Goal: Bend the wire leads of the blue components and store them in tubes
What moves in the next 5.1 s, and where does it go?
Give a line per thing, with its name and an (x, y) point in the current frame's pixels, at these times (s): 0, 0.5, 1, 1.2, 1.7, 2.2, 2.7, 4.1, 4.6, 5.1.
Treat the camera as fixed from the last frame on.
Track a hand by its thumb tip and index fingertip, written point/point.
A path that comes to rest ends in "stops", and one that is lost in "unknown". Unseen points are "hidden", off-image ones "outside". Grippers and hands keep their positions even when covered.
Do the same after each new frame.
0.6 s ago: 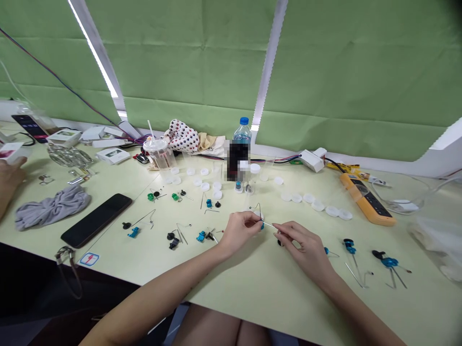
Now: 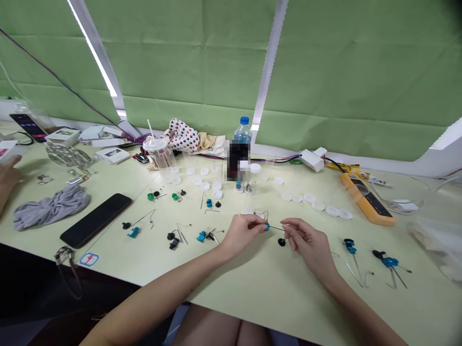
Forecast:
blue component with wire leads: (267, 227) (266, 227) (267, 226) (268, 227) (264, 227) (266, 227) (267, 233) (275, 240) (280, 242) (269, 235)
left hand: (268, 228)/(270, 228) (269, 226)/(269, 227) (272, 230)/(270, 228) (271, 230)/(270, 230) (266, 231)/(267, 231) (267, 231)/(269, 231) (266, 238)/(270, 234) (278, 247)/(275, 238) (280, 244)/(275, 238) (268, 234)/(269, 233)
right hand: (288, 227)/(281, 225) (284, 233)/(274, 233) (283, 230)/(281, 234) (283, 230)/(282, 237) (282, 231)/(277, 235) (287, 232)/(279, 232) (289, 241)/(275, 236) (297, 243)/(284, 241) (299, 237)/(288, 237) (287, 237)/(277, 235)

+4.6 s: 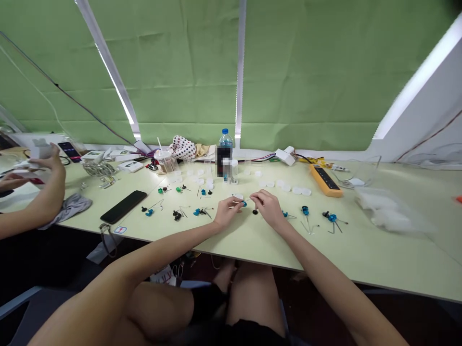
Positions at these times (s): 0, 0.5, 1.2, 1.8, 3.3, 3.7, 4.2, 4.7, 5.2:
blue component with wire leads: (244, 204) (237, 201) (236, 203) (240, 206) (231, 197) (232, 196) (233, 198) (232, 203) (233, 204)
left hand: (243, 204)/(243, 204) (237, 201)/(239, 202) (236, 201)/(237, 203) (240, 203)/(241, 204) (229, 197)/(233, 195) (231, 196)/(234, 195) (233, 198)/(236, 200) (235, 200)/(236, 203) (236, 203)/(238, 205)
right hand: (253, 197)/(249, 201) (245, 198)/(242, 200) (245, 195)/(243, 198) (249, 198)/(247, 202) (241, 200)/(236, 198) (239, 199)/(235, 198) (240, 203)/(235, 198) (247, 206)/(241, 203) (244, 204)/(241, 207)

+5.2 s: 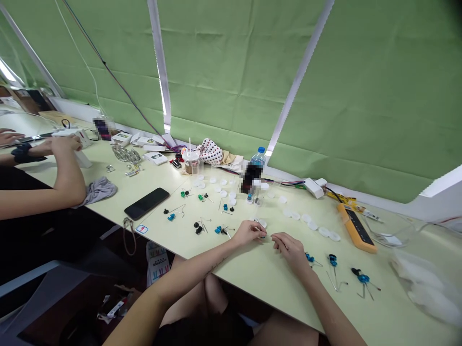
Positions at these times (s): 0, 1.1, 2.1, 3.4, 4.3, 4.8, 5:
left hand: (269, 236)/(267, 236) (267, 235)/(267, 233) (265, 228)/(265, 227) (267, 232)/(268, 227) (267, 230)/(268, 228) (263, 227)/(264, 225) (264, 227)/(264, 226)
right hand: (277, 240)/(272, 240) (277, 238)/(273, 240) (283, 234)/(279, 233) (273, 242)/(271, 240) (273, 245)/(271, 244) (273, 240)/(271, 238) (274, 238)/(270, 237)

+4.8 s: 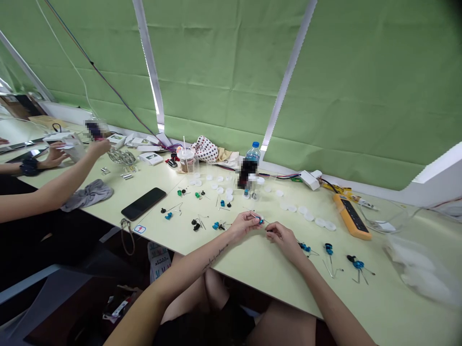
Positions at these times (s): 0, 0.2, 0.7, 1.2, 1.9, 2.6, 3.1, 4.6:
left hand: (259, 221)/(260, 219) (259, 221)/(259, 219) (260, 225)/(262, 220) (261, 226)/(260, 222) (262, 226)/(260, 222) (263, 229)/(259, 223) stops
right hand: (269, 232)/(267, 231) (270, 231)/(266, 230) (272, 230)/(266, 218) (271, 232)/(268, 229) stops

